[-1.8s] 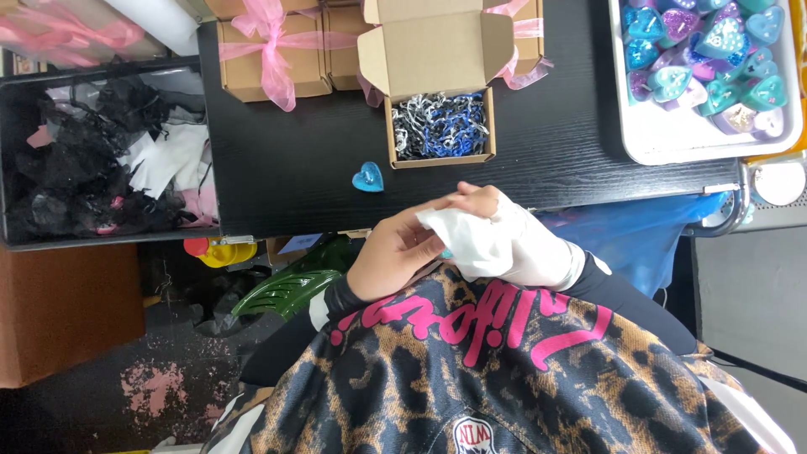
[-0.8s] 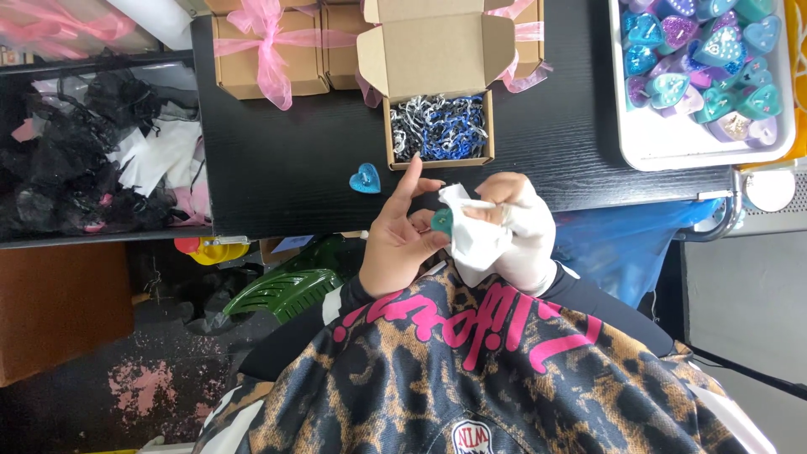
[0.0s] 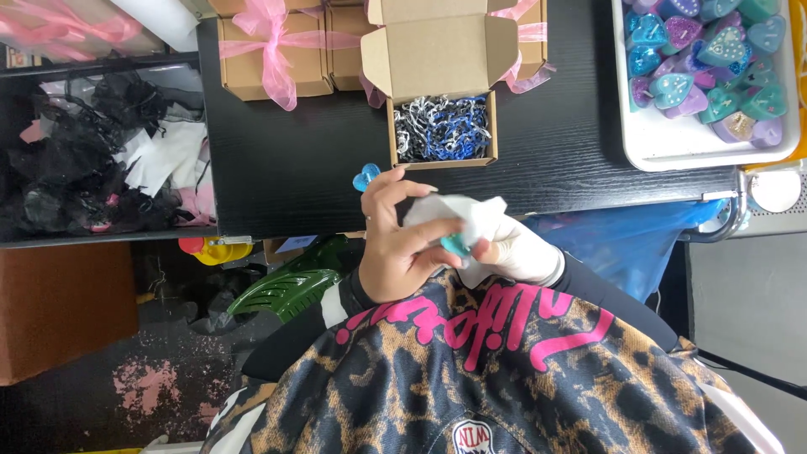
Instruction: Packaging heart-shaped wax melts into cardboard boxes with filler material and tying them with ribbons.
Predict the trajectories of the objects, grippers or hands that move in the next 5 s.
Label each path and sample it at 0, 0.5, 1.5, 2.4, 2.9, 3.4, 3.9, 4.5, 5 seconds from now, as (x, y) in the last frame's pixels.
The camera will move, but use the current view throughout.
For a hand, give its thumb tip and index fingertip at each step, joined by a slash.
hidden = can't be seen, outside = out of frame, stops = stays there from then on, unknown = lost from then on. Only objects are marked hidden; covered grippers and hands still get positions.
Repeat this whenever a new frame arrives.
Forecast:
teal heart wax melt: (454, 243) (459, 255) (332, 208) (325, 220) stops
white wiping tissue: (464, 222) (474, 236) (543, 136) (594, 138) stops
black organza pouch: hidden hidden hidden hidden hidden (80, 185) (85, 197) (179, 279) (268, 262)
black organza pouch: hidden hidden hidden hidden hidden hidden hidden (128, 254) (201, 263)
left hand: (464, 262)/(457, 223) (474, 286)/(458, 242) (366, 221)/(332, 193) (309, 222)/(273, 193) (92, 169)/(37, 148) (26, 193)/(36, 176) (119, 193)/(53, 188) (163, 237)/(148, 255) (241, 242)/(218, 252)
right hand: (482, 247)/(451, 232) (482, 266)/(440, 248) (559, 159)/(585, 149) (500, 203)/(499, 200) (487, 207)/(481, 206) (492, 205)/(487, 207) (493, 202)/(485, 203) (486, 199)/(480, 203) (379, 267)/(375, 247)

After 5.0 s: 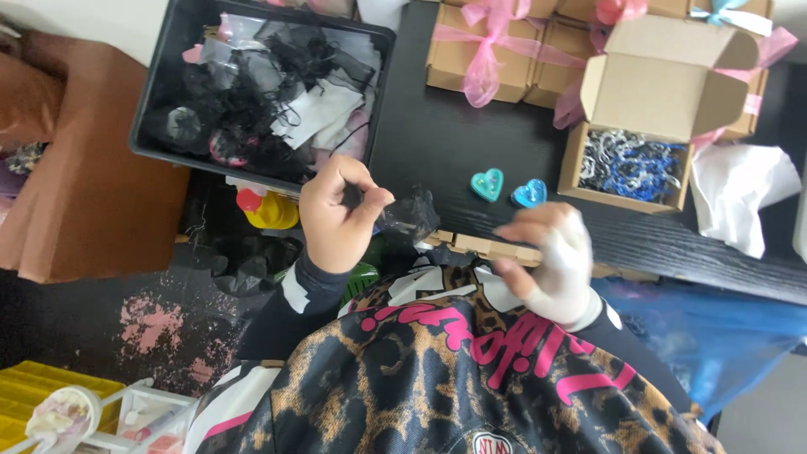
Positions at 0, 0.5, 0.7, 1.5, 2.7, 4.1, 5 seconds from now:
teal heart wax melt: (487, 184) (487, 184) (487, 184) (487, 184) (516, 153) (505, 192) (505, 193)
black organza pouch: (409, 214) (431, 239) (441, 232) (451, 223) (464, 181) (472, 194) (476, 194)
black organza pouch: (352, 195) (382, 226) (370, 238) hidden hidden hidden hidden
left hand: (394, 188)/(367, 192) (427, 218)/(396, 214) (380, 229)/(382, 228) (468, 279)/(462, 169) (474, 197)/(464, 156) (481, 213)/(483, 167) (489, 220)/(490, 165)
right hand: (503, 252)/(511, 231) (442, 239)/(452, 228) (451, 242)/(478, 234) (474, 265)/(470, 243) (509, 181)/(512, 143) (484, 229)/(505, 188) (482, 238)/(503, 190)

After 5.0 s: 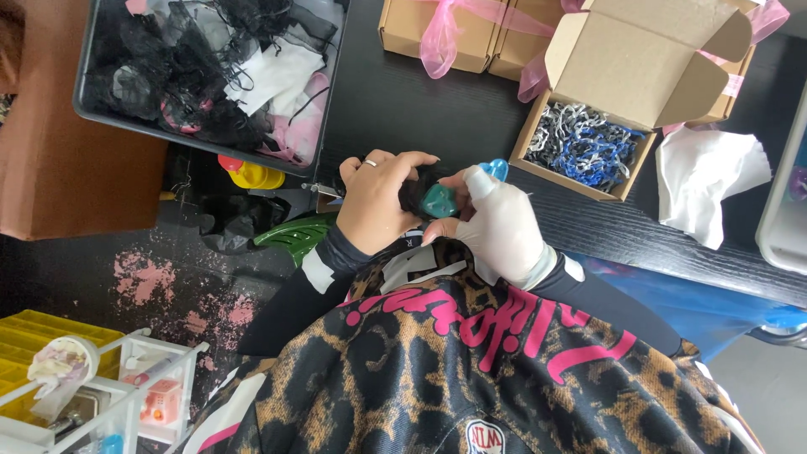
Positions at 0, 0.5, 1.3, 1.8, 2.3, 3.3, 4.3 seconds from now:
teal heart wax melt: (438, 201) (418, 195) (418, 189) (426, 187) (420, 200) (461, 206) (600, 139)
black organza pouch: (419, 192) (417, 187) (424, 185) (442, 182) (436, 197) (466, 204) (609, 137)
left hand: (434, 219)/(433, 160) (438, 209)/(427, 148) (442, 198)/(419, 135) (454, 209)/(428, 132) (448, 213)/(432, 177) (450, 202)/(465, 169) (465, 192)/(444, 139)
right hand: (421, 242)/(448, 188) (409, 230)/(423, 169) (436, 185)/(443, 184) (459, 176)/(462, 162) (466, 190)/(458, 191) (443, 225)/(436, 180) (568, 156)/(587, 123)

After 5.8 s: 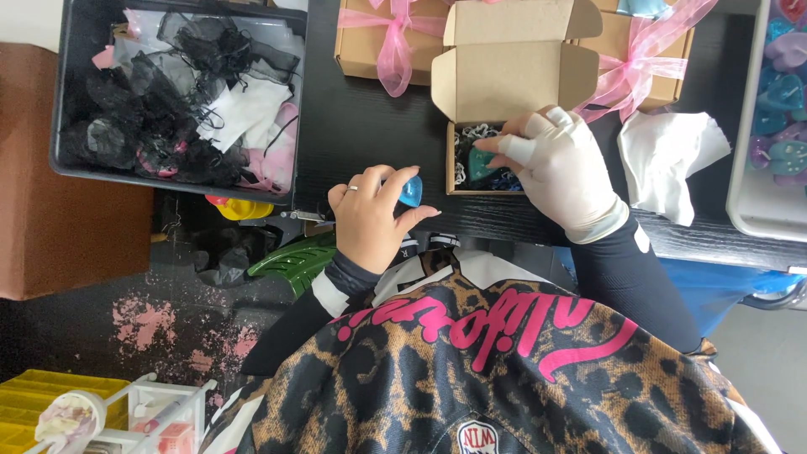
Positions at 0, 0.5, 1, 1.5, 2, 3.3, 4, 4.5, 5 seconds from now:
teal heart wax melt: (480, 163) (459, 161) stops
blue heart wax melt: (410, 190) (410, 190) (410, 190) (410, 190) (410, 190) (361, 210) (383, 235) (392, 205) (367, 224)
black organza pouch: (480, 160) (458, 158) stops
black organza pouch: hidden (396, 225) (417, 229) (412, 225) (398, 222) (357, 225) (357, 217) (379, 217) (380, 222)
left hand: (437, 213)/(413, 171) (382, 258)/(374, 164) (393, 237)/(400, 161) (406, 213)/(411, 200) (390, 212)/(364, 178) (362, 249)/(363, 173) (365, 235)/(372, 188) (380, 226)/(389, 189) (386, 236)/(381, 200)
right hand: (499, 161)/(484, 147) (461, 230)/(462, 195) (425, 245)/(437, 214) (437, 264)/(444, 214) (432, 251)/(415, 203) (407, 215)/(403, 180) (414, 258)/(402, 217) (418, 224)/(417, 181) (392, 248)/(385, 197)

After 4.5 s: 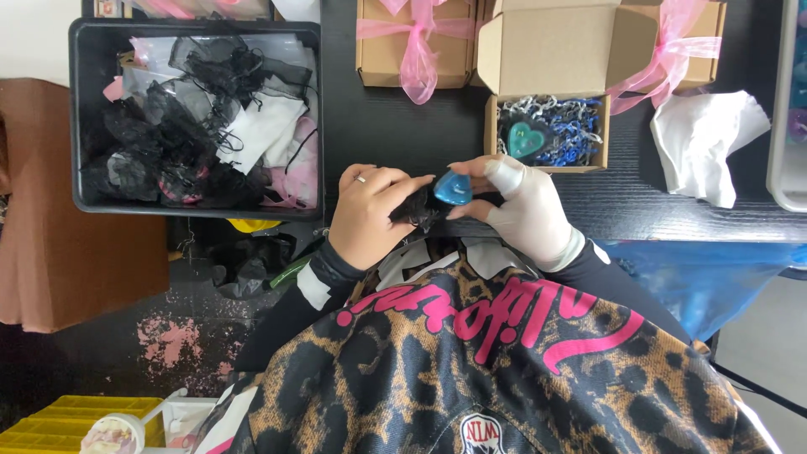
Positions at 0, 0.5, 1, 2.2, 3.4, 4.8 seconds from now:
blue heart wax melt: (453, 189) (427, 211) (409, 206) (408, 204) (416, 201) (598, 133)
black organza pouch: (417, 208) (418, 213) (420, 201) (421, 200) (416, 198) (594, 133)
left hand: (417, 217)/(427, 179) (424, 227)/(418, 191) (433, 222)/(420, 151) (409, 177)/(403, 146) (428, 225)/(405, 187) (482, 182)/(485, 168)
right hand: (458, 212)/(457, 169) (432, 239)/(423, 187) (433, 219)/(426, 175) (449, 216)/(455, 148) (451, 218)/(450, 202) (579, 154)/(585, 108)

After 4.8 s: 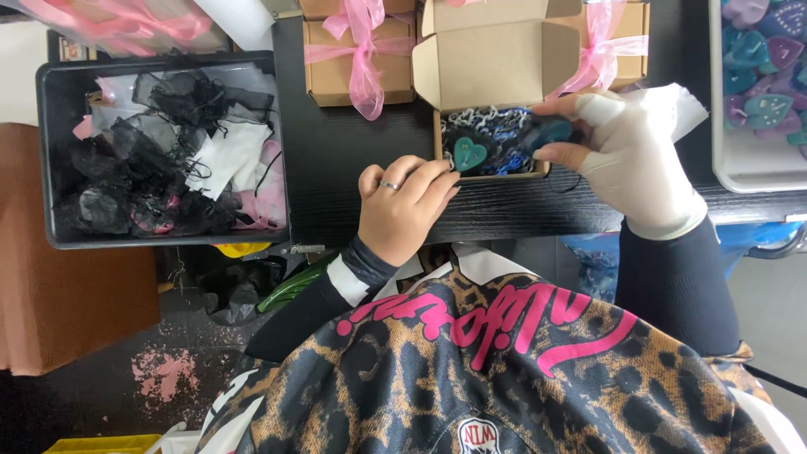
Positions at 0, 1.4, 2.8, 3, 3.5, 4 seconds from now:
teal heart wax melt: (469, 154) (469, 154) (469, 154) (469, 154) (424, 175) (424, 179)
blue heart wax melt: (551, 134) hidden (485, 159) (485, 159) (484, 177) (486, 180)
black organza pouch: (469, 151) (469, 151) (469, 151) (469, 151) (424, 173) (424, 176)
black organza pouch: (550, 134) (474, 184) (486, 158) (486, 158) (484, 176) (485, 179)
cardboard box with shredded filler: (492, 139) (464, 172) (465, 158) (462, 154) (458, 179) (459, 183)
left hand: (453, 188)/(453, 175) (452, 195)/(452, 173) (453, 208)/(376, 115) (458, 204)/(379, 103) (445, 224)/(395, 125) (442, 229)/(400, 128)
right hand: (540, 154)/(540, 110) (495, 184)/(462, 164) (488, 217)/(535, 129) (482, 223)/(548, 110) (478, 240)/(512, 118) (539, 165)/(525, 119)

